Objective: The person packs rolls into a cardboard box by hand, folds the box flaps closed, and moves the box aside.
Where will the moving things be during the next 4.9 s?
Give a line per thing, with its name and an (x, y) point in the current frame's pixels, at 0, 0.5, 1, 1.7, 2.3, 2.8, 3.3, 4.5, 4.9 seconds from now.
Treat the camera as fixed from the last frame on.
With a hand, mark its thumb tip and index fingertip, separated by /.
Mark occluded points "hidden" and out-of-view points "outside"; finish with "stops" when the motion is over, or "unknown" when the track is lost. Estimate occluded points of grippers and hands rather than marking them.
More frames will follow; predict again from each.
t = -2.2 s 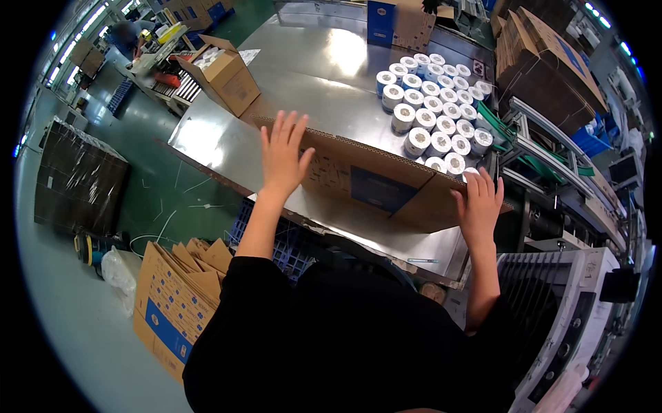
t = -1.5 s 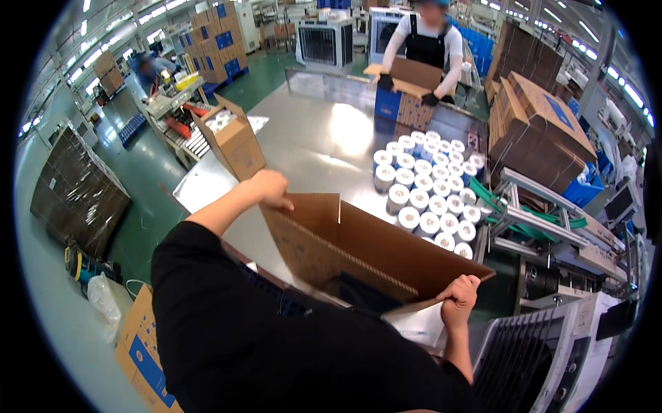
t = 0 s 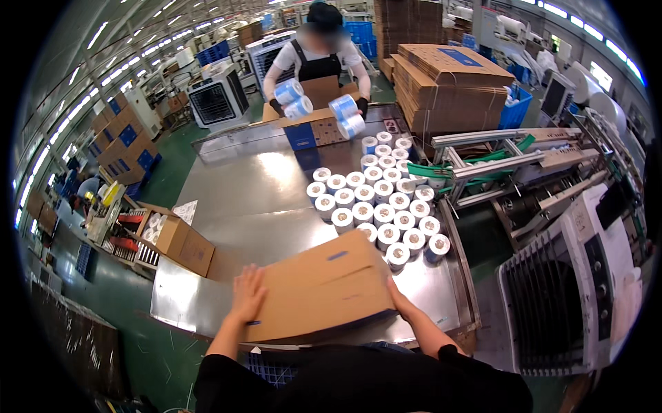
brown cardboard box with blue print: (316, 289) (336, 284) (378, 286) (382, 308) (355, 322) (340, 321) stops
pair of blue-and-white wrapped rolls: hidden hidden hidden hidden (364, 245) (364, 245) (362, 244) (303, 307) (303, 307)
pair of blue-and-white wrapped rolls: hidden hidden hidden hidden (408, 250) (408, 250) (414, 254) (330, 303) (330, 303)
pair of blue-and-white wrapped rolls: hidden hidden hidden hidden hidden hidden hidden (389, 232) (403, 247)
left hand: (266, 290)/(260, 268) (251, 276)/(265, 273) (302, 285)/(296, 277) (313, 307)/(303, 301) (361, 268)/(344, 265) (373, 261)/(374, 248) (370, 241)/(368, 233) (335, 234)/(334, 220) (345, 244)/(342, 237)
right hand: (387, 279)/(387, 273) (376, 268)/(368, 256) (309, 285)/(311, 289) (453, 292)/(458, 282) (427, 320)/(430, 315) (422, 264)/(428, 261) (413, 264)/(421, 251) (392, 230)/(394, 228) (391, 248)/(418, 246)

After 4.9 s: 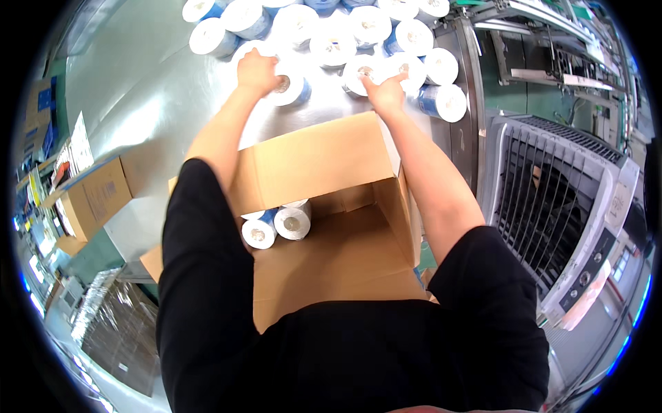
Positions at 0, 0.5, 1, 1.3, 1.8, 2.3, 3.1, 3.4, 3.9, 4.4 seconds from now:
pair of blue-and-white wrapped rolls: (271, 74) (309, 281) (316, 193) (306, 204) (340, 207) stops
pair of blue-and-white wrapped rolls: (383, 75) (418, 63) (367, 225) (348, 189) (344, 197) (338, 207) stops
pair of blue-and-white wrapped rolls: hidden hidden hidden hidden (305, 43) (295, 55) (219, 265) (227, 236) (223, 247) (223, 247)
pair of blue-and-white wrapped rolls: (443, 85) (443, 85) (443, 85) (443, 85) (443, 85) (437, 94) (309, 282) (261, 236) (255, 237) (255, 237)
pair of blue-and-white wrapped rolls: hidden hidden hidden hidden hidden hidden hidden hidden (212, 40) (230, 42)
left hand: (281, 78)/(272, 65) (274, 248)/(287, 233) (319, 206)/(327, 190) (313, 231)/(316, 213) (311, 55)/(312, 22) (299, 64)/(306, 44) (225, 278)/(219, 260) (233, 246)/(230, 234) (217, 40)/(199, 34) (221, 39)/(208, 37)
right hand: (363, 79)/(408, 77) (428, 77)/(454, 57) (384, 248)/(373, 218) (355, 210)/(347, 175) (443, 117)/(450, 122) (432, 109)/(443, 82) (383, 271)/(358, 249) (280, 239)/(262, 214) (427, 74)/(447, 64) (404, 56)/(429, 44)

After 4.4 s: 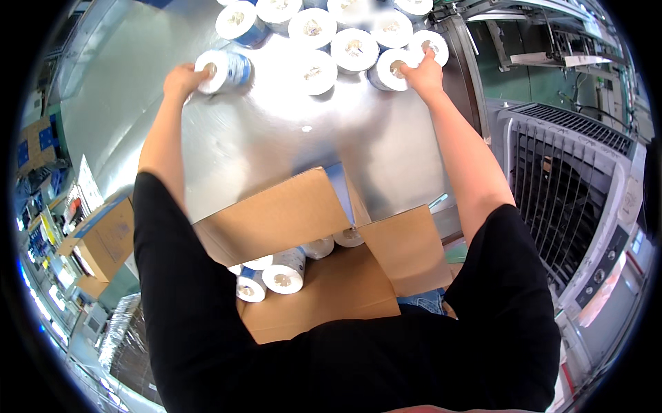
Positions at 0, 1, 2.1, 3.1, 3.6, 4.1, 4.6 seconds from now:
pair of blue-and-white wrapped rolls: (219, 72) (299, 243) (312, 251) stops
pair of blue-and-white wrapped rolls: (410, 60) (347, 238) (359, 245) stops
pair of blue-and-white wrapped rolls: hidden (325, 92) (328, 69) (221, 283) (224, 290) stops
pair of blue-and-white wrapped rolls: hidden (399, 61) (387, 82) (269, 281) stops
pair of blue-and-white wrapped rolls: hidden hidden hidden hidden (275, 34) (282, 38) (206, 252)
pair of blue-and-white wrapped rolls: hidden hidden hidden hidden (367, 21) (383, 26) (422, 148)
left hand: (210, 71)/(197, 69) (304, 255)/(308, 240) (344, 79)/(324, 71) (229, 289)/(229, 278) (270, 71)/(254, 48) (306, 36)/(283, 33) (193, 227)/(182, 186)
right hand: (401, 66)/(427, 49) (354, 251)/(344, 222) (390, 99)/(395, 64) (286, 291)/(266, 260) (402, 48)/(416, 30) (382, 41)/(386, 11) (425, 163)/(430, 136)

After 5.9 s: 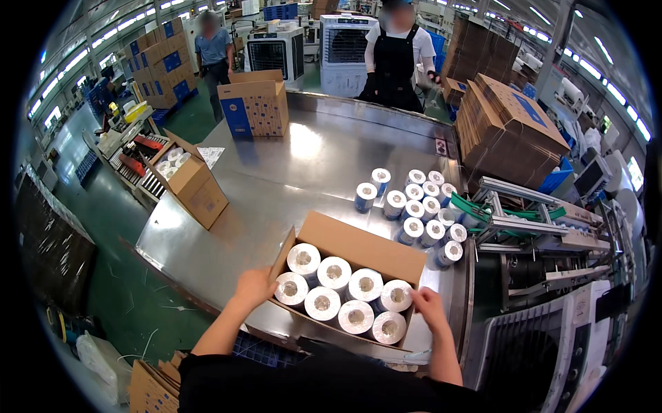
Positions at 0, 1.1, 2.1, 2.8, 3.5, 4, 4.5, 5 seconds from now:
brown cardboard box with blue print: (346, 284) (260, 263) (197, 190) stops
brown cardboard box with blue print: (152, 390) (152, 390) outside hidden hidden hidden (322, 382) (397, 339)
left hand: (281, 285)/(270, 272) (319, 296)/(303, 269) outside/(194, 410) outside outside outside (386, 362)/(385, 357) (337, 309)/(330, 289)
right hand: (411, 292)/(411, 300) (326, 310)/(322, 292) (371, 345)/(373, 340) (381, 365)/(376, 359) (396, 359)/(392, 356) (401, 343)/(396, 336) (428, 343)/(426, 335) (470, 307)/(475, 287)

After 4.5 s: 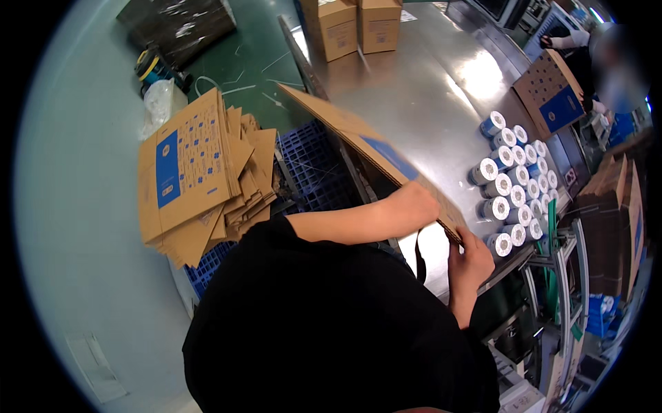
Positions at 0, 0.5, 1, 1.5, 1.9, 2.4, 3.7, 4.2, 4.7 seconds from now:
brown cardboard box with blue print: (372, 157) (467, 178) (461, 178) (471, 196) (489, 188) (475, 211) (466, 218) (460, 176) (434, 209)
left hand: (417, 215)/(421, 211) (433, 132)/(444, 111) (434, 94)/(423, 87) (420, 170)/(400, 152) (439, 165)/(418, 151) (501, 101)/(506, 88) (434, 143)/(431, 150) (418, 116)/(423, 116) (397, 152)/(392, 142)
right hand: (455, 242)/(462, 230) (502, 258)/(524, 239) (498, 269)/(493, 263) (457, 232)/(453, 232) (512, 221)/(511, 218) (479, 225)/(493, 225) (437, 127)/(440, 130) (495, 234)/(509, 244) (463, 277)/(462, 286)

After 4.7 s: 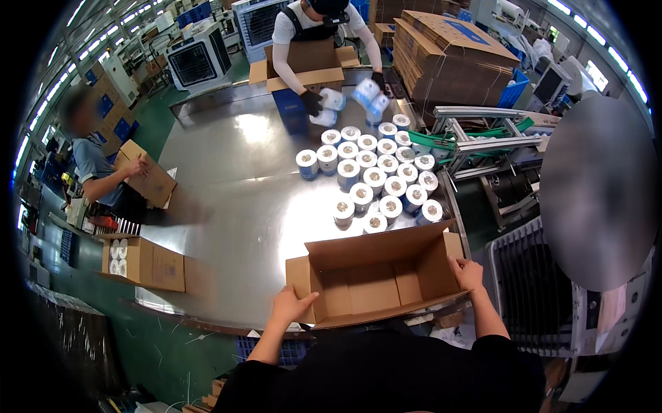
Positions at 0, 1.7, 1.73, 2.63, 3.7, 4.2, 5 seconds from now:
brown cardboard box with blue print: (378, 277) (353, 283) stops
pair of blue-and-white wrapped rolls: (382, 216) (376, 227) (377, 226) (307, 276) (303, 285) stops
pair of blue-and-white wrapped rolls: (423, 204) (432, 224) (432, 222) (362, 275) (331, 281) stops
pair of blue-and-white wrapped rolls: (352, 203) (352, 203) (352, 203) (352, 203) (339, 217) (294, 191) (354, 287)
pair of blue-and-white wrapped rolls: hidden hidden hidden (412, 194) (423, 208) (439, 204) (384, 284)
left hand: (309, 292)/(296, 289) (374, 236)/(377, 237) (372, 235)/(375, 235) (309, 289)/(307, 284) (335, 224)/(341, 220) (281, 179)/(283, 176) (354, 292)/(358, 287)
right hand: (449, 263)/(456, 262) (436, 240)/(432, 221) (436, 239)/(433, 220) (374, 294)/(365, 273) (414, 212)/(436, 203) (446, 210)/(453, 197) (389, 295)/(385, 275)

